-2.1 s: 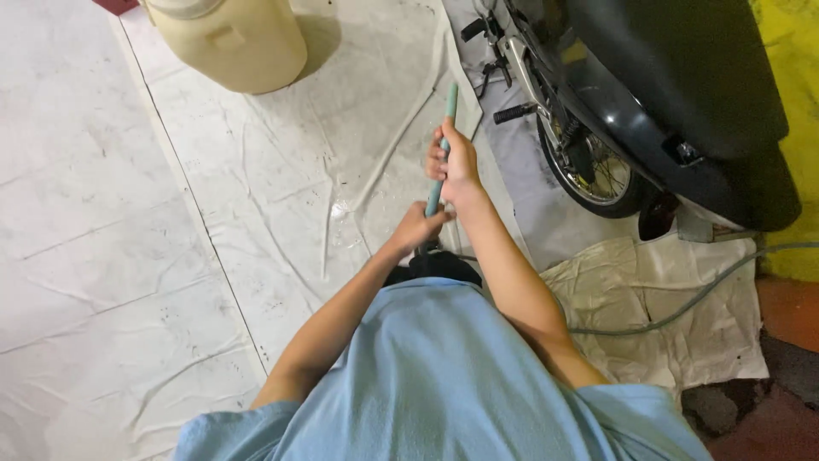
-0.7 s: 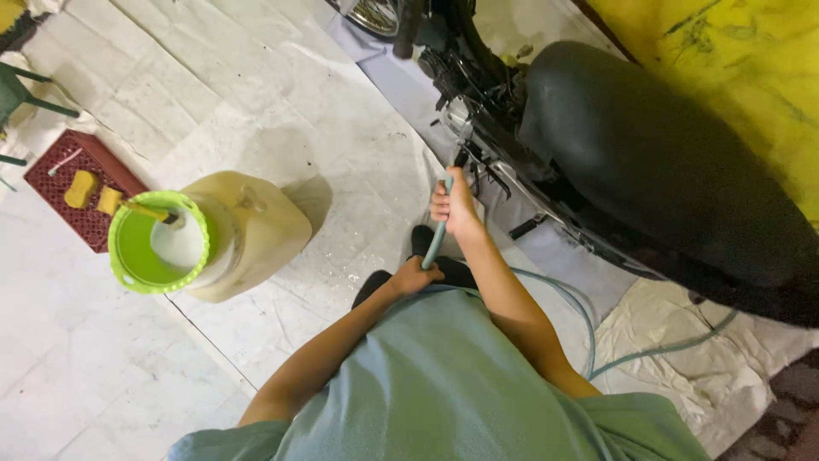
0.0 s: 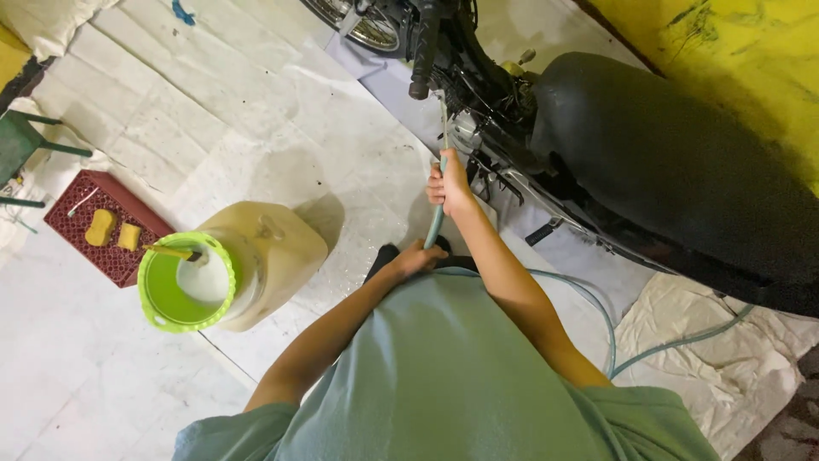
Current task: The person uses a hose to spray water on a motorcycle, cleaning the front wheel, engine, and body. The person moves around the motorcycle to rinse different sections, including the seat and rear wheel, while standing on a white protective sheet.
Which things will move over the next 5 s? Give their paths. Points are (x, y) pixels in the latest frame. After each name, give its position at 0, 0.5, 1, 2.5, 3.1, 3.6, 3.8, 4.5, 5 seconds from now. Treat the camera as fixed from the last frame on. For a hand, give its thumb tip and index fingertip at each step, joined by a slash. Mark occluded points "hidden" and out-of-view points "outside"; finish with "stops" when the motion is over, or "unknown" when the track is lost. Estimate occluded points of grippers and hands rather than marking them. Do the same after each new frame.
light blue garden hose: (435, 225) (450, 220) (469, 196) (452, 184) (457, 197) (463, 205) (468, 209) (476, 216) (477, 211)
black motorcycle handlebar: (424, 58) (424, 58) (404, 43) outside stops
left hand: (446, 254)/(433, 264) (414, 199)/(423, 202) (408, 70)/(387, 68) (433, 163)/(453, 199) (442, 173)/(457, 210) (452, 180)/(462, 217) (459, 187)/(466, 222) (472, 220)/(472, 230) (483, 221)/(474, 226)
right hand: (442, 147)/(440, 174) (454, 145)/(451, 171) (461, 119)/(465, 145) (444, 119)/(445, 145) (459, 130)/(456, 158) (473, 141)/(467, 168) (481, 146)/(474, 171) (492, 158)/(484, 182) (492, 155)/(485, 178)

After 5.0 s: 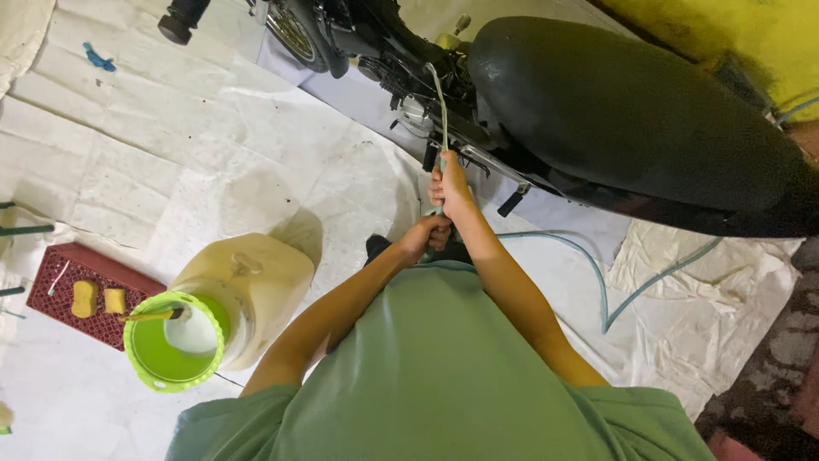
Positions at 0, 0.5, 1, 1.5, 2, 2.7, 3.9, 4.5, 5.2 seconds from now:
light blue garden hose: (439, 211) (433, 215) (429, 224) (428, 212) (417, 205) (402, 199) stops
left hand: (448, 220)/(439, 227) (444, 224)/(436, 231) (439, 232)/(430, 238) (438, 220)/(431, 227) (429, 214)/(421, 221) (416, 207)/(407, 215) stops
right hand: (441, 152)/(440, 177) (433, 159)/(431, 183) (426, 169)/(427, 191) (425, 155)/(424, 178) (407, 144)/(409, 171) (387, 137)/(391, 164) (376, 131)/(383, 161) stops

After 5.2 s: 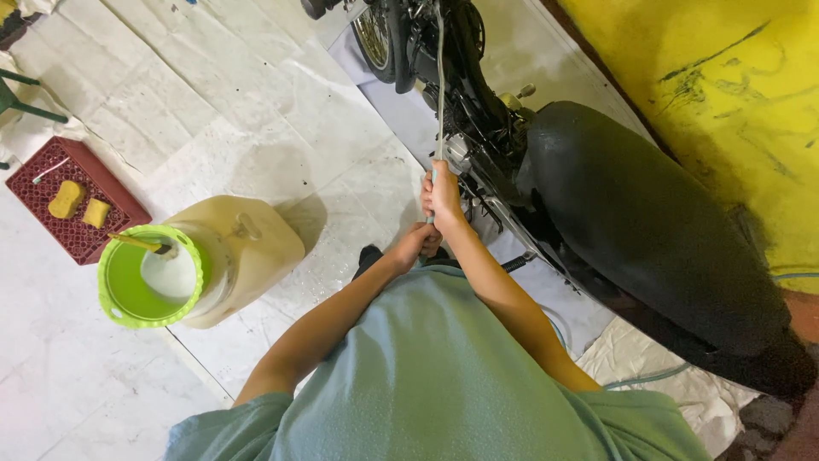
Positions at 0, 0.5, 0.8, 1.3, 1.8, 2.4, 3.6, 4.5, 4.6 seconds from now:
right hand: (433, 156)/(429, 186) (430, 159)/(426, 189) (433, 160)/(428, 190) (427, 160)/(422, 190) (428, 160)/(424, 190) (421, 162)/(418, 190) (416, 166)/(414, 191) (439, 171)/(433, 194) (444, 171)/(438, 194)

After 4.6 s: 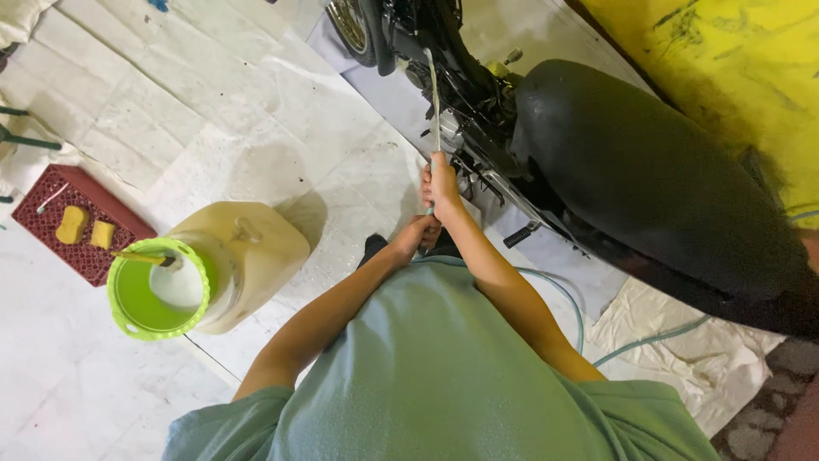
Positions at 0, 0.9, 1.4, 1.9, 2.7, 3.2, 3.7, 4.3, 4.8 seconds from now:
light blue garden hose: (430, 211) (444, 217) (447, 221) (435, 210) (429, 200) (414, 202) (397, 220) (440, 294) (508, 385)
left hand: (439, 222)/(433, 228) (452, 231)/(445, 236) (456, 236)/(449, 241) (444, 223)/(437, 227) (440, 213)/(433, 219) (428, 212)/(421, 220) (410, 232)/(404, 239) (437, 312)/(428, 315) (496, 402)/(486, 395)
right hand: (432, 149)/(428, 174) (459, 161)/(451, 185) (463, 168)/(453, 191) (441, 152)/(435, 177) (427, 137)/(424, 167) (407, 141)/(408, 170) (388, 159)/(390, 188) (470, 250)/(449, 272) (522, 385)/(505, 380)

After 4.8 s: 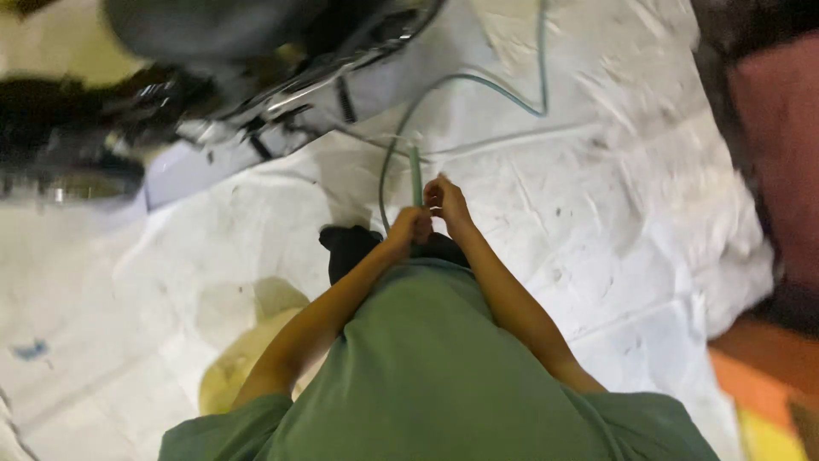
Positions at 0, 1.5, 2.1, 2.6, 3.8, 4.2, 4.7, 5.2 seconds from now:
light blue garden hose: (417, 192) outside outside outside outside outside outside outside
left hand: (428, 212)/(419, 219) outside outside outside outside outside outside outside
right hand: (431, 177)/(424, 191) outside outside outside outside outside outside outside

